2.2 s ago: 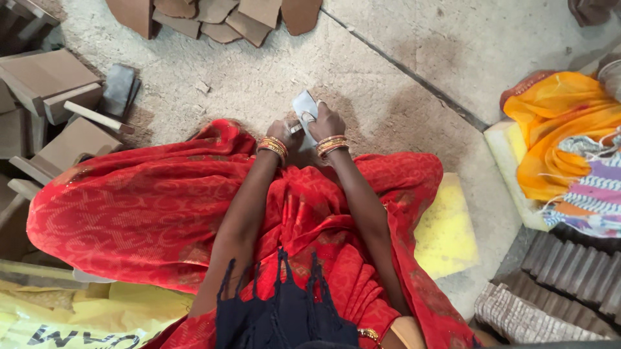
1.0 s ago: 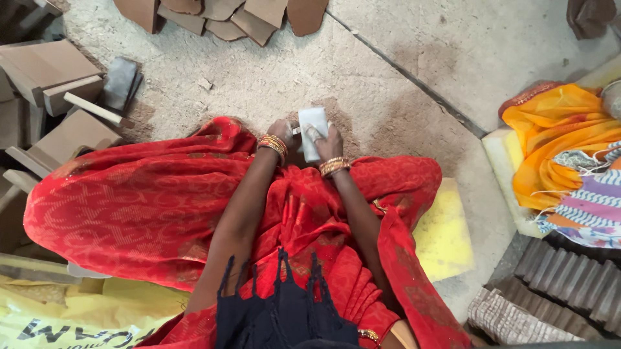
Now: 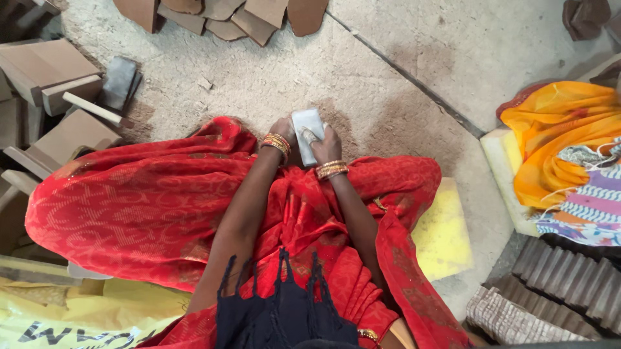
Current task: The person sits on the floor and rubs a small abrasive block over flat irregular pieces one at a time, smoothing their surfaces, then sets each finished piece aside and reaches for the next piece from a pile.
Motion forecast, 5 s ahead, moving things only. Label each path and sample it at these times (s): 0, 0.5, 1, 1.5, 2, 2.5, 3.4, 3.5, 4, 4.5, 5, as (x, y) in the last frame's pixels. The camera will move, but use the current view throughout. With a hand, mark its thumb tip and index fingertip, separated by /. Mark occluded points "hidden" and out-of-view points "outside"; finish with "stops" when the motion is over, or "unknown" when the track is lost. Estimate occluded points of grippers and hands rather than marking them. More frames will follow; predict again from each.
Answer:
pale grey abrasive block: (310, 135) (314, 137) (313, 134) (318, 121) (313, 125) (307, 128) (311, 123) (309, 115) (309, 114) (311, 128) (308, 145)
right hand: (304, 129)/(316, 130) (308, 132)/(313, 133) (308, 127)/(314, 128) (310, 115)/(321, 120) (308, 122)/(323, 125) (309, 125)/(320, 121) (311, 124)/(323, 122) (312, 119)/(322, 114) (309, 112)/(322, 107) (310, 126)/(322, 123) (309, 143)/(319, 138)

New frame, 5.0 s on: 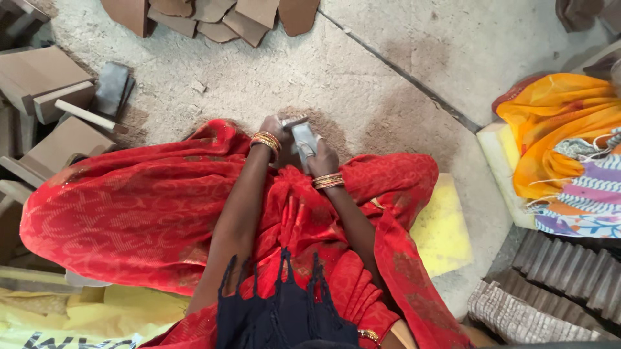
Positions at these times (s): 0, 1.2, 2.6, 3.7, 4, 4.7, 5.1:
pale grey abrasive block: (305, 144) (310, 129) (314, 128) (296, 123) (294, 111) (298, 112) (324, 111)
left hand: (297, 129)/(299, 116) (302, 133)/(304, 127) (277, 133)/(275, 125) (281, 131)/(279, 130) (281, 128)/(279, 129) (281, 129)/(279, 130) (284, 123)/(281, 123)
right hand: (305, 143)/(316, 138) (313, 134)/(321, 118) (311, 120)/(317, 114) (298, 125)/(310, 121) (300, 115)/(308, 110) (300, 113)/(312, 109) (319, 116)/(332, 100)

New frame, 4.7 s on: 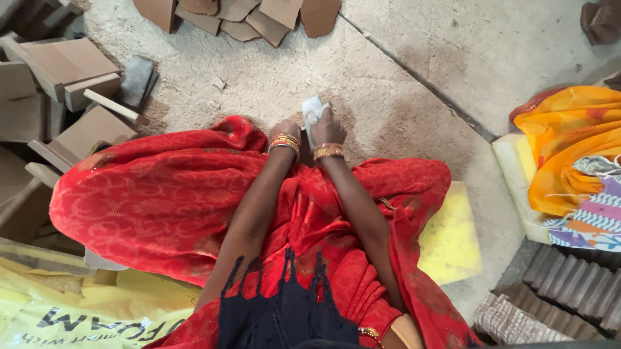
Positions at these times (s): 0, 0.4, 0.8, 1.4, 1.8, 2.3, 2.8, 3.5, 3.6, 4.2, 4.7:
pale grey abrasive block: (312, 113) (338, 114) (314, 121) (326, 116) (325, 115) (324, 116) (328, 131) (328, 128) (331, 133) (334, 123) (332, 126)
flat brown tile piece: (304, 143) (314, 132) (305, 140) (310, 141) (307, 139) (304, 138) (304, 142) stops
right hand: (315, 114)/(326, 111) (334, 118)/(347, 103) (323, 137)/(316, 112) (323, 135)/(326, 114) (323, 130)/(325, 109) (322, 125)/(325, 103) (325, 126)/(335, 124) (325, 127)/(338, 124) (325, 127)/(338, 128) (328, 116)/(342, 118) (327, 123)/(339, 124)

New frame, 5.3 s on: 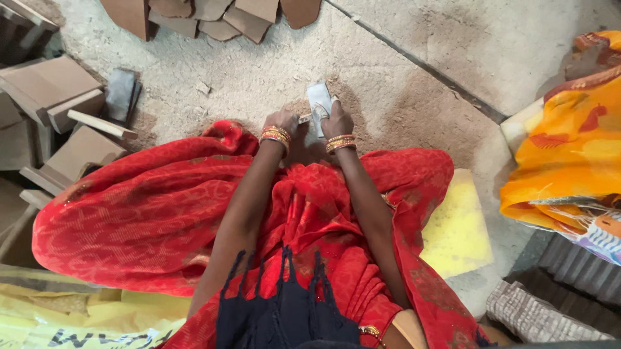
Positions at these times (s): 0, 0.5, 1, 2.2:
pale grey abrasive block: (319, 106) (328, 123) (323, 123) (320, 117)
right hand: (322, 112)/(333, 105) (322, 119)/(334, 118) (323, 124)/(333, 117) (319, 118)/(330, 112)

